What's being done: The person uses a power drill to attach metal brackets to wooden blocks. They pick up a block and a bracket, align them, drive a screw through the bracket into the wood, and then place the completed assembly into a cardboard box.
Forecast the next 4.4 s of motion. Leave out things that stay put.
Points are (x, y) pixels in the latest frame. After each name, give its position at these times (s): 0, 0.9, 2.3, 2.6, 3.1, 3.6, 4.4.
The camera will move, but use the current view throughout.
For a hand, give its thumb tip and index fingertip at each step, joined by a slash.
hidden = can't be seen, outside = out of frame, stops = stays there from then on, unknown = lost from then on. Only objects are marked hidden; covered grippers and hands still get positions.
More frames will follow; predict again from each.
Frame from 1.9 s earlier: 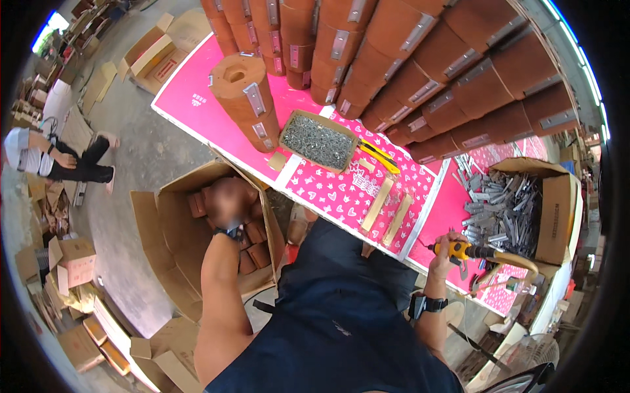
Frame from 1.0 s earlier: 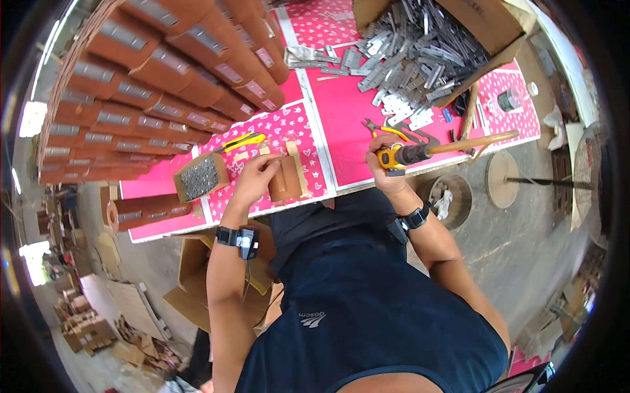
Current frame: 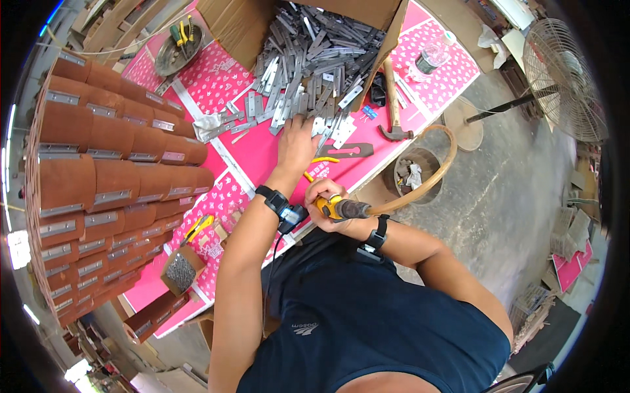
yellow power drill: (339, 208) (336, 212) (326, 231) (328, 224) (327, 228) (331, 225) (333, 218)
flat metal bracket: hidden hidden hidden (245, 187) (212, 215) (222, 229) (238, 246)
bunch of metal brackets: (300, 110) (274, 109) (248, 164) stops
left hand: (320, 136)/(313, 118) (300, 140)/(292, 112) (263, 185)/(254, 184) (252, 182)/(242, 180) (218, 211)/(204, 197) (226, 227)/(210, 209) (243, 243)/(231, 226)
right hand: (307, 203)/(311, 195) (307, 206)/(312, 199) (302, 218)/(303, 214) (303, 216)/(304, 212) (302, 213)/(301, 211) (301, 212)/(301, 208) (302, 209)/(303, 204)

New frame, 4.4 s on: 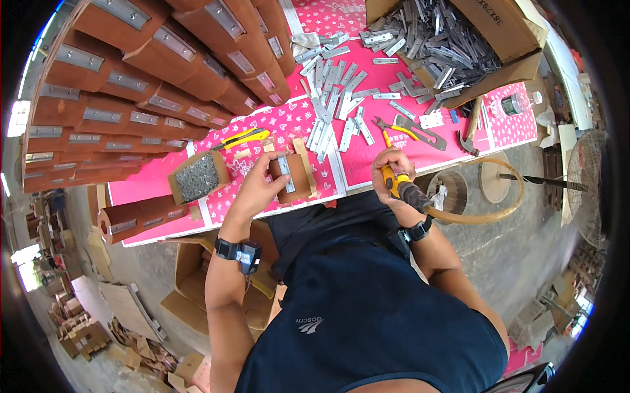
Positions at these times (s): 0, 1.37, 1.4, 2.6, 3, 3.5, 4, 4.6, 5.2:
yellow power drill: (402, 187) (406, 175) (407, 175) (419, 144) (431, 134) (386, 152) (356, 155) (356, 152) (352, 163)
left hand: (288, 175)/(282, 152) (214, 171)/(205, 162) (207, 170)/(198, 163) (201, 169)/(208, 170) (278, 179)/(280, 170) (299, 202)/(302, 194) (305, 203)/(305, 197) stops
right hand: (373, 166)/(381, 160) (374, 161)/(384, 154) (374, 160)/(384, 153) (386, 141)/(394, 133) (403, 135)/(410, 125) (340, 171)/(337, 149) (315, 178)/(309, 159) (318, 179)/(312, 160) (312, 183)/(307, 165)

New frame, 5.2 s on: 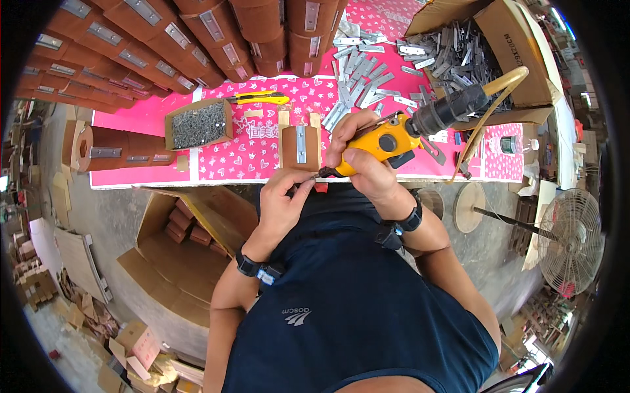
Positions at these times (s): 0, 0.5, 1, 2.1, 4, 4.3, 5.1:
yellow power drill: (392, 140) (340, 131) (347, 129) (370, 106) hidden hidden hidden
left hand: (311, 180)/(310, 173) (301, 157)/(299, 148) (304, 158)/(301, 147) (320, 149)/(316, 144) (314, 135)/(299, 125) (320, 132)/(301, 114) (308, 131)/(302, 129)
right hand: (347, 150)/(346, 131) (302, 141)/(303, 124) (304, 142)/(304, 123) (336, 116)/(341, 104) (325, 115)/(315, 108) (326, 120)/(314, 114) (319, 116)/(306, 111)

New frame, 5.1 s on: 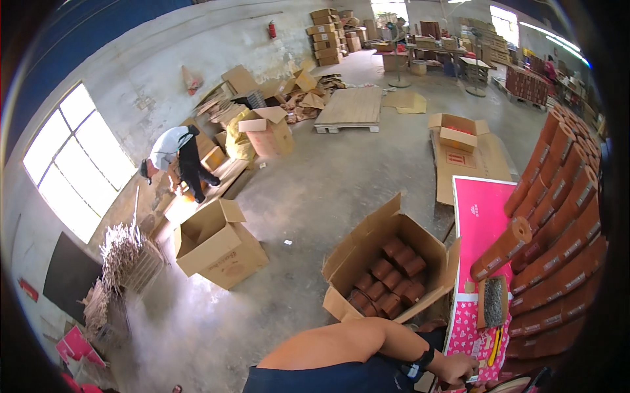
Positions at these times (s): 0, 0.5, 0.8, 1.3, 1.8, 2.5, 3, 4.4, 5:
left hand: (458, 384)/(459, 379) outside/(465, 387) (447, 390)/(448, 386) (451, 386)/(461, 383) (452, 382)/(458, 379) (454, 390)/(457, 385) (451, 387)/(460, 384) (437, 391)/(462, 378) (438, 391)/(462, 379)
right hand: (472, 392)/(477, 384) (472, 392)/(476, 386) outside (472, 390)/(481, 389) (471, 385)/(479, 385) outside outside (477, 387)/(485, 387) (478, 385)/(486, 386)

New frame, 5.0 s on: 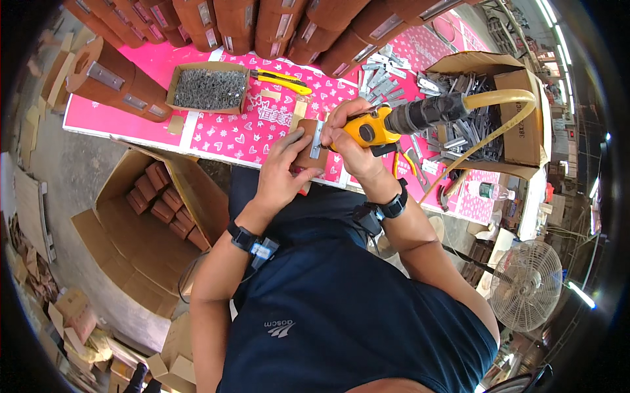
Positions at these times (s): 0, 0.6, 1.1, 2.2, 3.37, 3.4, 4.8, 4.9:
yellow power drill: (375, 127) (359, 116) (363, 113) (356, 131) (389, 173) (388, 173) (421, 139) (421, 139)
left hand: (318, 170)/(308, 136) (317, 153)/(312, 137) (315, 150)/(311, 141) (322, 168)/(301, 128) (209, 85)/(205, 84) (208, 83)/(204, 83) (313, 164)/(312, 159) (313, 164)/(314, 160)
right hand: (330, 131)/(338, 118) (321, 126)/(325, 114) (323, 126)/(328, 117) (318, 141)/(322, 128) (365, 164)/(375, 155) (364, 163)/(374, 155) (388, 141)/(389, 121) (386, 141)/(387, 122)

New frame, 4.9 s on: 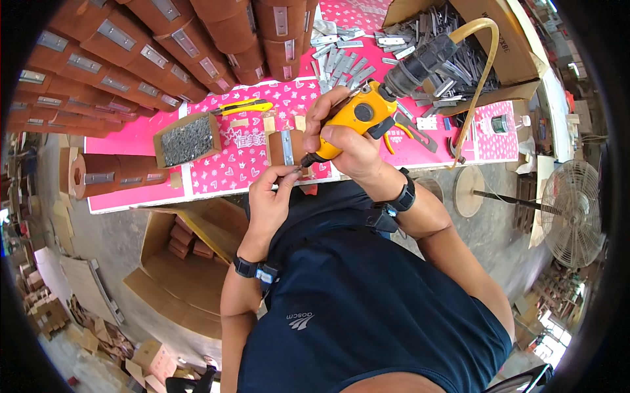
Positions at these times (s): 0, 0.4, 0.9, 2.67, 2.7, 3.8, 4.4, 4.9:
yellow power drill: (364, 111) (355, 114) (306, 104) (357, 129) (357, 131) (363, 112) (370, 111) (361, 118)
left hand: (294, 171)/(294, 167) (295, 168)/(295, 161) (286, 139)/(284, 131) (278, 145)/(276, 138) (274, 145)/(272, 138) (294, 170)/(292, 161) stops
right hand: (326, 132)/(320, 112) (314, 136)/(312, 115) (276, 122)/(273, 104) (329, 138)/(336, 126) (330, 142)/(337, 130) (322, 131)/(321, 114) (329, 129)/(328, 112) (317, 134)/(317, 117)

